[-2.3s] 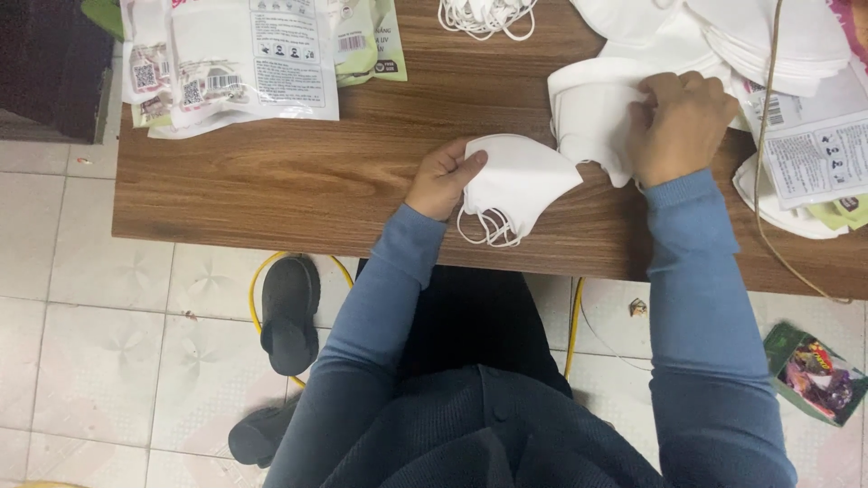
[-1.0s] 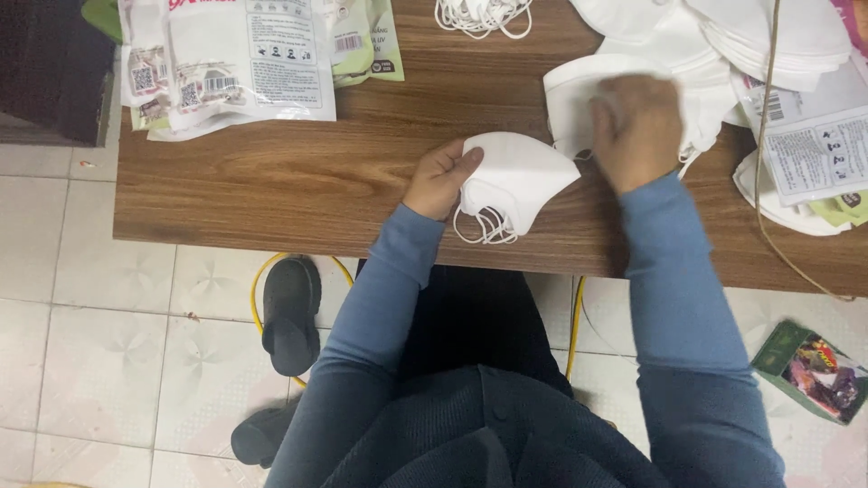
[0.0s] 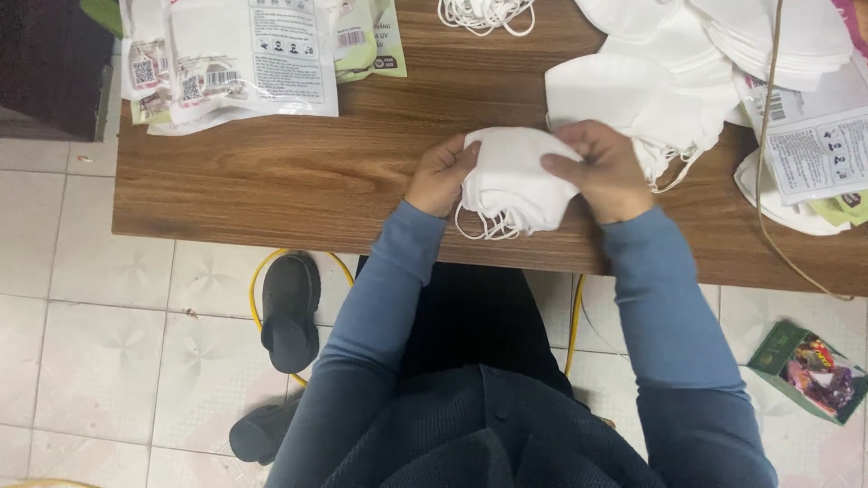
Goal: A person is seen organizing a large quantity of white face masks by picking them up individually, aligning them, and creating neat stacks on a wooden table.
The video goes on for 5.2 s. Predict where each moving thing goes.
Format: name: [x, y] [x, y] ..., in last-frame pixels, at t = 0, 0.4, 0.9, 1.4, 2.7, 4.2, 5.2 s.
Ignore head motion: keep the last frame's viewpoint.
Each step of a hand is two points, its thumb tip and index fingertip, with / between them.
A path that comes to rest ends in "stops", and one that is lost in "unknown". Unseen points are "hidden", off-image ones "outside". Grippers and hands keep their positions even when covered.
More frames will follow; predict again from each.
small stack of white folded masks: [517, 180] [512, 176] [515, 175] [515, 175] [493, 166] [506, 168] [504, 159]
thick bundle of white masks with ear loops: [486, 12] [486, 12] [486, 12] [486, 12] [486, 12] [486, 12] outside
white folded face mask: [599, 87] [599, 87] [605, 88] [634, 64] hidden hidden hidden
white folded face mask: hidden hidden hidden hidden [562, 123] [517, 163] hidden
left hand: [480, 143]/[491, 134] [487, 149]/[494, 136] [481, 150]/[490, 139] [482, 150]/[491, 139] [457, 143]/[468, 126] [466, 143]/[468, 152] [473, 140]/[470, 147]
right hand: [543, 159]/[552, 137] [543, 134]/[557, 116] [598, 101]/[635, 66] [682, 59]/[685, 53] [565, 125]/[600, 83] outside [649, 8]/outside

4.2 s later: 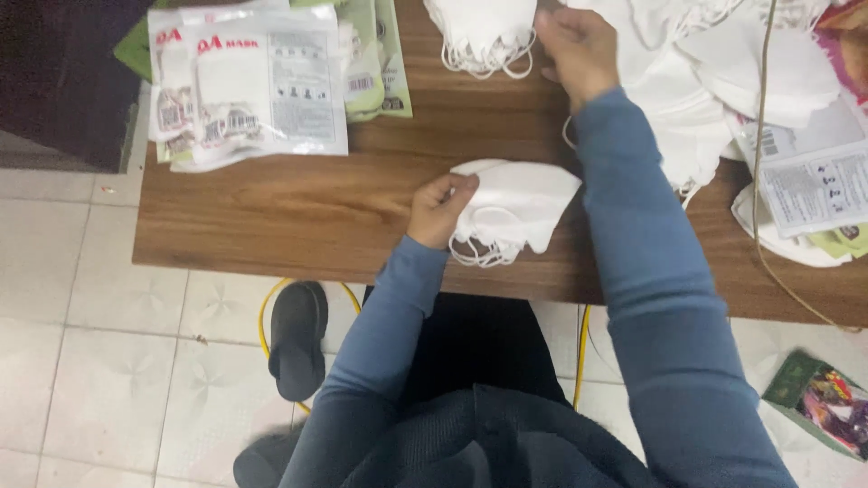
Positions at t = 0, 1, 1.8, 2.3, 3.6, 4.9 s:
thick bundle of white masks with ear loops: [483, 27] [674, 12] [709, 43] [686, 65] stops
white folded face mask: hidden hidden [652, 65] [651, 72] [525, 185] hidden
right hand: [539, 14]/[543, 24] [648, 59]/[723, 23] [622, 107]/[651, 60] [642, 109]/[637, 96] [616, 61]/[638, 32] unknown

